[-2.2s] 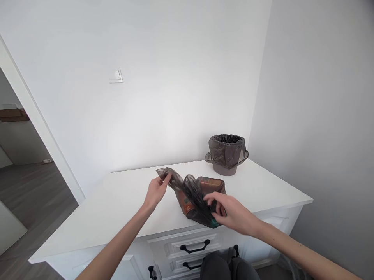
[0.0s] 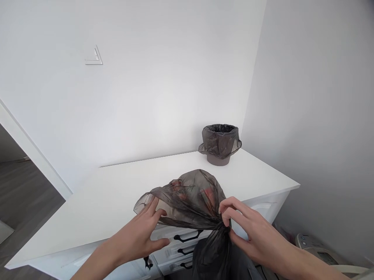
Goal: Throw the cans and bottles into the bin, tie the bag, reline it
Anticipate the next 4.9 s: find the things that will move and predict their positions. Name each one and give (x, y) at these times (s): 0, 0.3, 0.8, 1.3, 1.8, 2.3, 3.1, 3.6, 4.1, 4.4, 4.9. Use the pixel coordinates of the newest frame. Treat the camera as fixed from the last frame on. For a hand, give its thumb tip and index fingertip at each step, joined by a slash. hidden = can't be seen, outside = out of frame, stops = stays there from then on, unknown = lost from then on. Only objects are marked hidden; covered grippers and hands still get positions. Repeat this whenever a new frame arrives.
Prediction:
translucent black trash bag: (193, 204) (198, 199) (201, 201) (201, 198) (196, 195) (192, 201) (194, 201) (200, 206) (198, 201) (192, 197) (191, 196)
orange soda can: hidden hidden (216, 212) (212, 201) (121, 183) (106, 191) (113, 192) stops
clear bottle with teal cap: hidden hidden hidden hidden (195, 198) (195, 198) (195, 198) (197, 206) (159, 186) (134, 173) (124, 176)
left hand: (165, 240)/(167, 219) (189, 219)/(202, 214) (206, 213)/(214, 208) (205, 204)/(211, 193) (129, 186)/(119, 179) (115, 191)/(100, 193) (153, 203)/(163, 197) (193, 207)/(198, 207) unknown
right hand: (239, 229)/(230, 230) (238, 229)/(230, 229) (245, 228)/(237, 228) (241, 214)/(236, 214) (231, 205)/(228, 205) (231, 215)/(226, 220) (234, 220)/(225, 225) (235, 236)/(224, 240) (237, 226)/(229, 228) (230, 227)/(223, 229) (231, 225)/(223, 228)

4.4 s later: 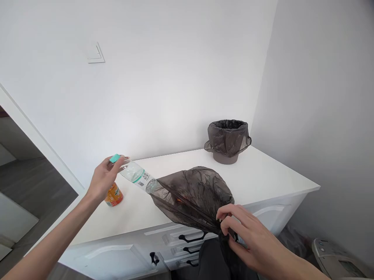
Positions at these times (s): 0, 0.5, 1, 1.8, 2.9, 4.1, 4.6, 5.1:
translucent black trash bag: (196, 199) (195, 198) (195, 197) (208, 190) (214, 189) (195, 191) (195, 192) (199, 192)
clear bottle with teal cap: (136, 173) (127, 175) (120, 177) (112, 168) stops
clear bottle with teal cap: hidden hidden hidden hidden (193, 167) (123, 181) (126, 178) (126, 178)
left hand: (124, 155)/(125, 158) (124, 161)/(121, 163) (120, 162)/(111, 161) (206, 202)/(217, 198) (194, 159)/(190, 159) (123, 161)/(120, 167) (125, 163)/(119, 158) (188, 202)/(197, 196)
right hand: (238, 234)/(230, 237) (238, 232)/(230, 235) (239, 230)/(231, 233) (247, 230)/(242, 235) (264, 213)/(260, 213) (246, 216)/(241, 218) (243, 217)/(238, 220) (244, 218)/(239, 220)

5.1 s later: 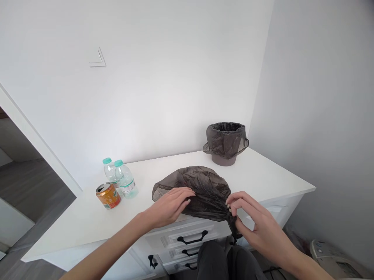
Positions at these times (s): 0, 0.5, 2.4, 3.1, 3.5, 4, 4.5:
translucent black trash bag: (198, 193) (199, 193) (202, 199) (188, 200) (193, 198) (193, 198) (196, 216)
orange soda can: hidden hidden hidden (95, 209) (80, 216) (89, 204) (89, 204)
left hand: (187, 203)/(196, 197) (193, 224)/(195, 214) unknown
right hand: (241, 218)/(236, 220) (242, 223)/(238, 224) (232, 223)/(229, 225) (217, 199)/(217, 197) (217, 195)/(217, 194) (228, 211)/(226, 214) (211, 267)/(197, 260)

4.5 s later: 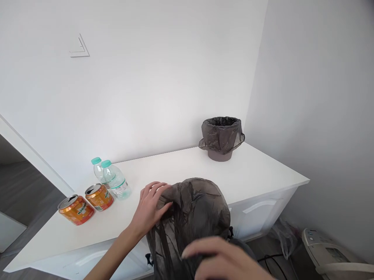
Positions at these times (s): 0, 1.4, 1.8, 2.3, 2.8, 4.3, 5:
translucent black trash bag: (192, 216) (183, 212) (201, 205) (196, 204) (185, 200) (191, 192) (192, 189)
left hand: (169, 201)/(171, 187) (150, 182)/(152, 179) (180, 211)/(185, 210) (188, 189)/(187, 177) (195, 177)/(193, 167) (199, 192)/(200, 178) (176, 183)/(178, 176)
right hand: (206, 274)/(190, 269) (226, 184)/(226, 187) (229, 182)/(227, 172) (209, 194)/(208, 182) (203, 186)/(202, 176) (208, 184)/(203, 176) (225, 183)/(227, 184)

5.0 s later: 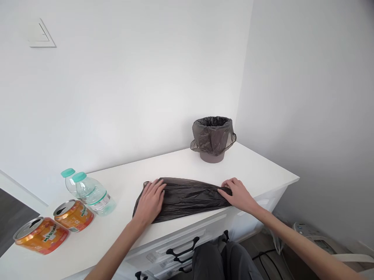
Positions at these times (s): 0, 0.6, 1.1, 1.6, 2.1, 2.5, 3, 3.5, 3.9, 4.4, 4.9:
translucent black trash bag: (184, 198) (178, 219) (175, 220) (174, 216) (172, 212) (172, 210) (187, 209) (225, 178) (240, 172) stops
left hand: (166, 193)/(169, 184) outside/(199, 252) (175, 243)/(183, 229) (155, 216)/(153, 198) (171, 222)/(177, 204) (164, 225)/(169, 206) (143, 212)/(147, 209) (151, 215)/(151, 213) (150, 216)/(151, 216) (154, 217)/(149, 202) (155, 218)/(153, 203)
right hand: (219, 189)/(221, 189) (175, 197)/(178, 187) (165, 202)/(169, 189) (180, 201)/(181, 199) (171, 207)/(164, 202) (177, 205)/(172, 195) (197, 205)/(195, 195) (226, 170)/(228, 161) (219, 178)/(222, 170) (209, 193)/(209, 179) unknown

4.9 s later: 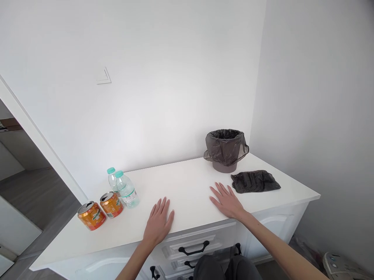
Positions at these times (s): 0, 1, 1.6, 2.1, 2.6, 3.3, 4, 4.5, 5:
small lined trash bin: (226, 150) (226, 150) (226, 150) (226, 150) (226, 150) (226, 150) (211, 154) (191, 166) (192, 168)

